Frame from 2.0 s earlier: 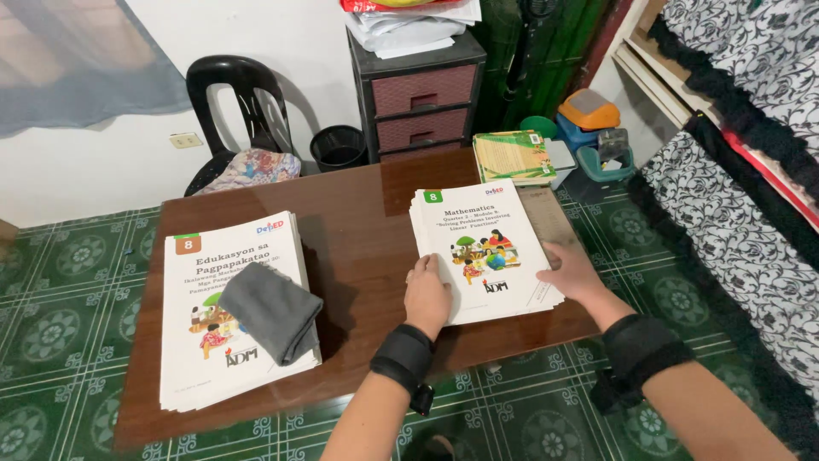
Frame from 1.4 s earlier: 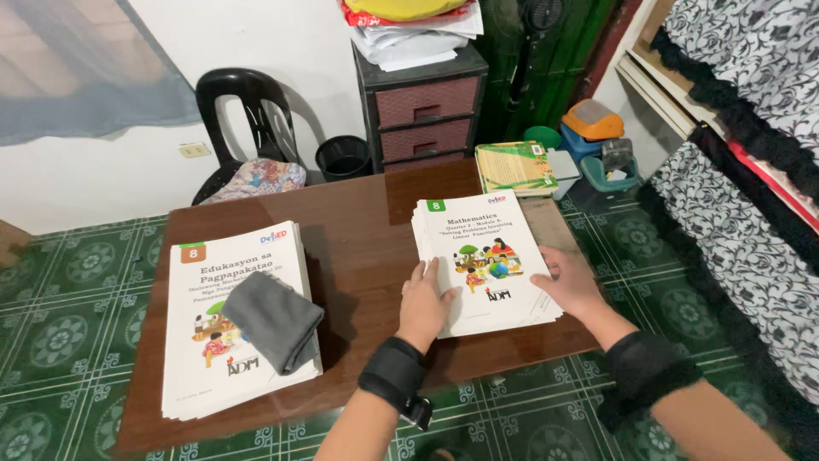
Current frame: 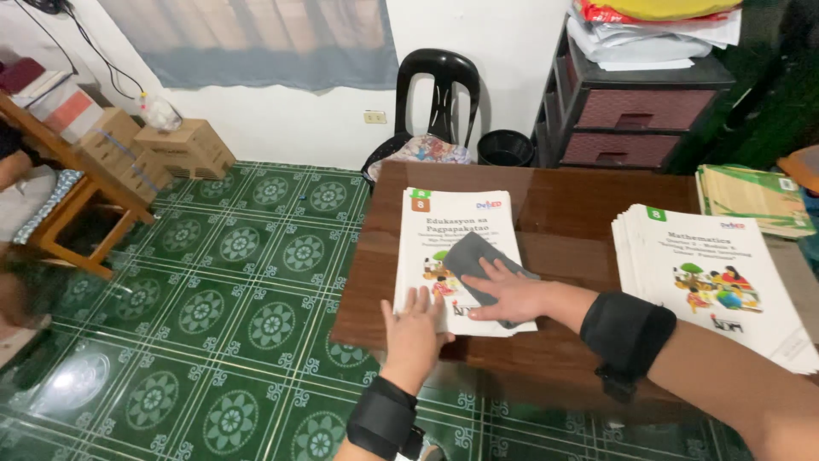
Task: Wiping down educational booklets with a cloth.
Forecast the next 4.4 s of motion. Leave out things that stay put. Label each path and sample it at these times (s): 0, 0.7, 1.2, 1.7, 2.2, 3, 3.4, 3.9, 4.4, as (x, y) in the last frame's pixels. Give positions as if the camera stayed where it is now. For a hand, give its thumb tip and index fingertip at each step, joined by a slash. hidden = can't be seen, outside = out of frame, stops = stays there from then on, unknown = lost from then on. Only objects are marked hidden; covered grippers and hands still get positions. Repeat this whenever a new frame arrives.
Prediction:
folded gray cloth: (486, 271) (475, 216) (467, 300) (492, 206) (505, 325) (557, 238) (473, 258) (429, 235) (422, 263)
Edukasyon sa Pagpapakatao booklet: (463, 262) (461, 267) (460, 266) (466, 263) (462, 267) (456, 220) (428, 257) stops
left hand: (450, 341)/(434, 295) (444, 342)/(428, 301) (445, 346)/(434, 308) (447, 344)/(434, 303) (454, 346)/(443, 300) (433, 298)/(425, 283) (388, 290)/(387, 304) (394, 295)/(390, 307) (395, 294)/(389, 308)
right hand: (471, 318)/(463, 274) (467, 235)/(460, 201) (475, 330)/(455, 296) (488, 230)/(481, 202) (533, 354)/(496, 328) (563, 261)/(559, 220) (475, 278)/(471, 235) (428, 265)/(421, 233) (423, 302)/(418, 263)

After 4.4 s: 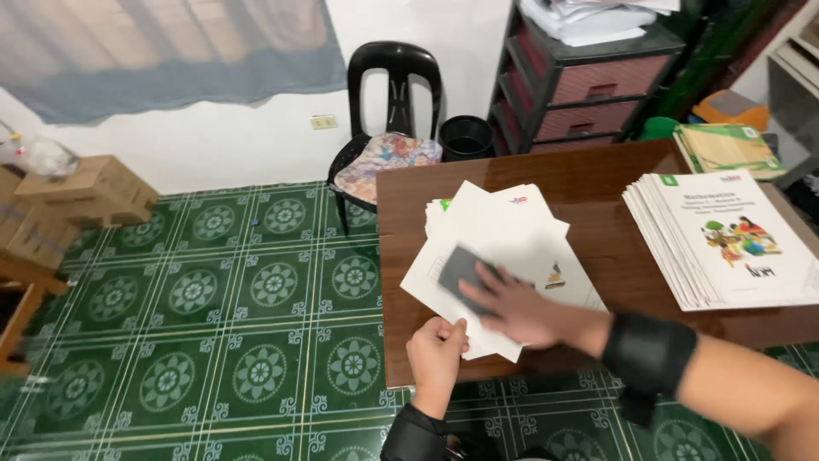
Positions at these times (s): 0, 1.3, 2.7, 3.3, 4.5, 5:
folded gray cloth: (471, 279) hidden (562, 256) (562, 256) (562, 256) (554, 257)
Edukasyon sa Pagpapakatao booklet: (484, 269) (527, 252) (783, 228) (749, 235) (742, 235) (742, 235)
left hand: (464, 323)/(460, 339) (526, 339)/(529, 321) (747, 259)/(727, 228) (730, 274)/(700, 234) (689, 286)/(656, 248) (533, 331)/(507, 286)
right hand: (487, 321)/(467, 281) (588, 230)/(545, 241) outside (790, 273)/(787, 235) (729, 274)/(698, 229) (586, 283)/(560, 235)

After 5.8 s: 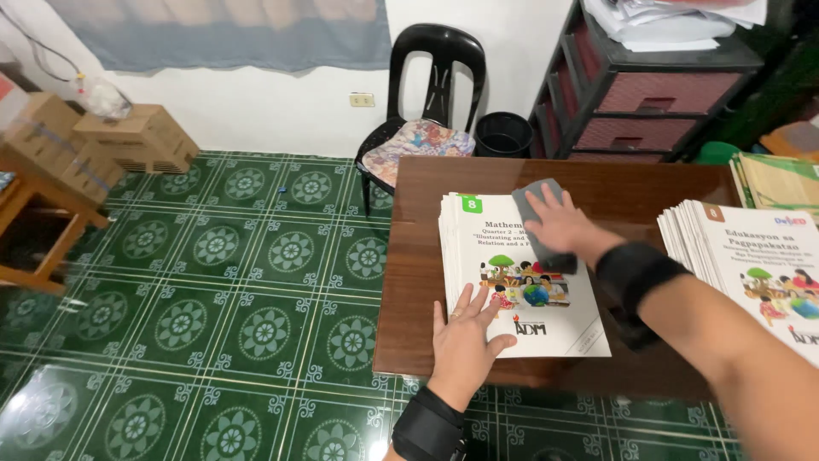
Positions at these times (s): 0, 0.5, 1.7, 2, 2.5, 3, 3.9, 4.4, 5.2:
folded gray cloth: (545, 223) (546, 296) (661, 362) (669, 322) (563, 271) (477, 316) (499, 317) (536, 243) (589, 257)
Mathematics module booklet: (525, 275) (521, 277) (541, 298) (587, 291) (475, 290) (481, 284) (478, 283) (449, 297) (523, 277)
left hand: (515, 345)/(497, 302) (515, 347)/(499, 302) (549, 391)/(550, 344) (554, 365)/(571, 328) (454, 334)/(440, 347) (456, 335)/(446, 345) (460, 337)/(448, 348) (407, 354)/(394, 338) (531, 364)/(523, 340)
right hand: (524, 225)/(529, 191) (540, 315)/(521, 276) (671, 374)/(650, 337) (673, 335)/(665, 294) (564, 281)/(551, 237) (481, 349)/(450, 306) (520, 358)/(483, 332) (540, 274)/(520, 242) (570, 291)/(564, 256)

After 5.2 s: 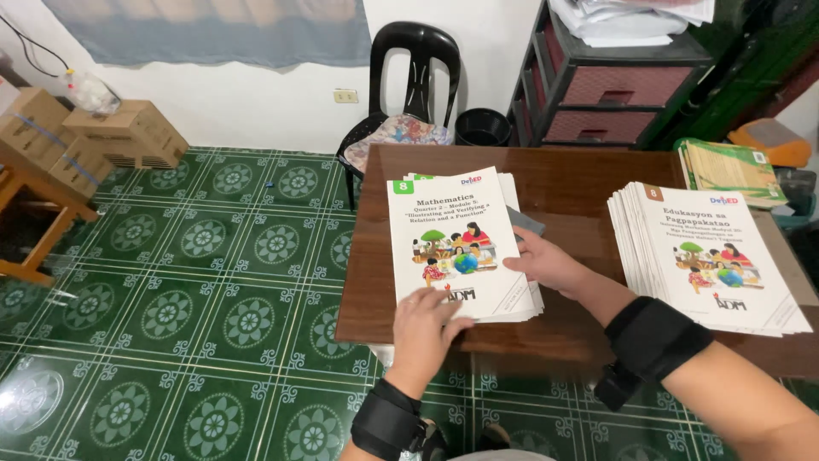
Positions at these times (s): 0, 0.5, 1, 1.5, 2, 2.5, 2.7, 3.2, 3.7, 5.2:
folded gray cloth: (525, 224) (525, 224) (525, 224) (525, 224) (525, 224) (525, 224) (525, 224) (525, 224) (525, 224) (493, 187)
Mathematics module booklet: (461, 246) (456, 250) (509, 235) (669, 241) (757, 252) (719, 262) (714, 262) (738, 257) (723, 257) (723, 257)
left hand: (464, 321)/(457, 301) (421, 295)/(389, 267) (461, 263)/(447, 248) (656, 274)/(640, 259) (738, 279)/(718, 269) (710, 293)/(690, 272) (701, 293)/(683, 273) (721, 288)/(694, 258) (683, 280)/(661, 244) (486, 331)/(468, 287)
right hand: (506, 261)/(506, 231) (506, 282)/(511, 235) (573, 268)/(572, 224) (744, 279)/(747, 232) outside (783, 303)/(783, 267) (779, 305)/(778, 271) (790, 289)/(791, 254) (726, 263)/(707, 223) (490, 216)/(479, 186)

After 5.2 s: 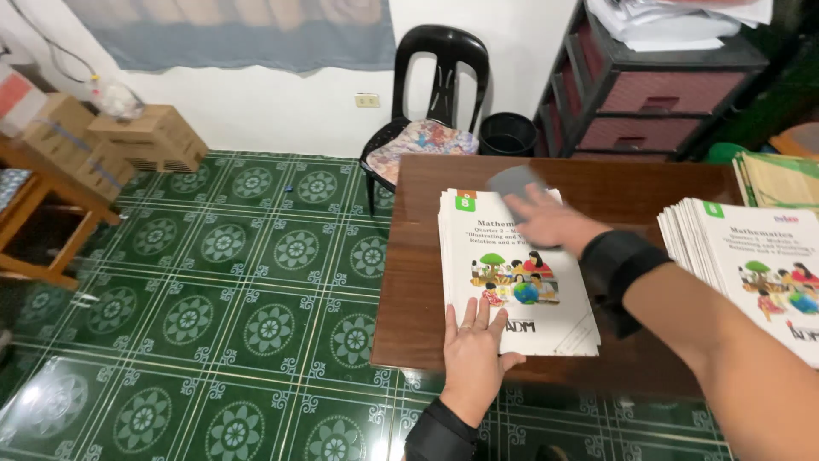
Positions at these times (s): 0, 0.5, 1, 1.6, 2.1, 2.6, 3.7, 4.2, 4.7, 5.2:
folded gray cloth: (522, 200) (537, 323) (541, 197) (575, 325) (633, 283) (583, 240) (477, 199) (517, 247) (535, 243) hidden
Mathematics module booklet: (518, 273) (513, 276) (518, 275) (518, 275) (539, 278) (475, 239) (456, 272) (454, 268) (453, 226) (540, 279)
left hand: (522, 360)/(501, 312) (518, 363)/(498, 321) (526, 363)/(509, 315) (518, 364)/(514, 315) (527, 353)/(538, 321) (453, 303)/(440, 287) (441, 315)/(435, 334) (439, 322)/(435, 329) (404, 319)/(398, 294) (521, 366)/(517, 337)
right hand: (519, 230)/(507, 199) (548, 369)/(521, 334) (533, 231)/(525, 203) (626, 362)/(600, 342) (649, 309)/(642, 279) (604, 269)/(597, 235) (461, 229)/(462, 201) (523, 290)/(505, 261) (551, 239)/(532, 233) (596, 283)/(587, 270)

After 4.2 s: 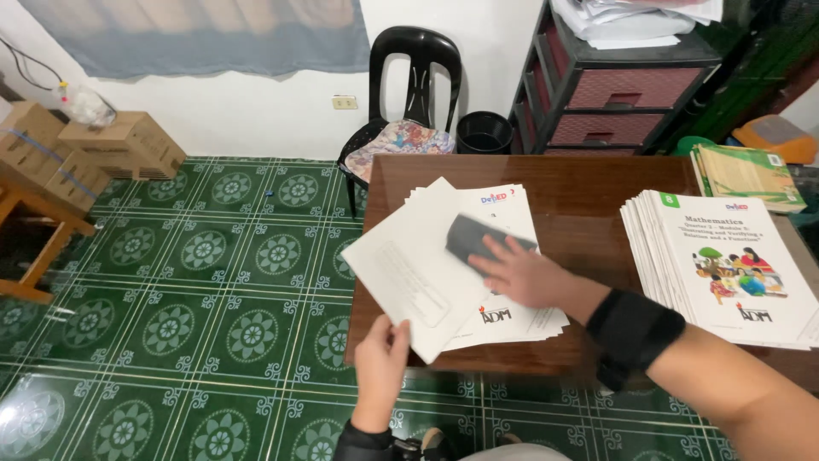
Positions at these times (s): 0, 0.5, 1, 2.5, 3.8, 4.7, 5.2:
folded gray cloth: (485, 246) (502, 241) hidden (499, 231) stops
Mathematics module booklet: (420, 269) (409, 227) (504, 276) (794, 252) (754, 257) stops
left hand: (405, 323)/(402, 331) (361, 322)/(354, 297) (485, 363)/(480, 334) (738, 270)/(722, 242) (722, 272)/(705, 243) (668, 273)/(657, 244) (522, 321)/(499, 281)
right hand: (489, 287)/(471, 260) (512, 237)/(496, 232) (557, 278)/(550, 265) outside (791, 283)/(797, 245) (717, 278)/(685, 229) (559, 295)/(533, 253)

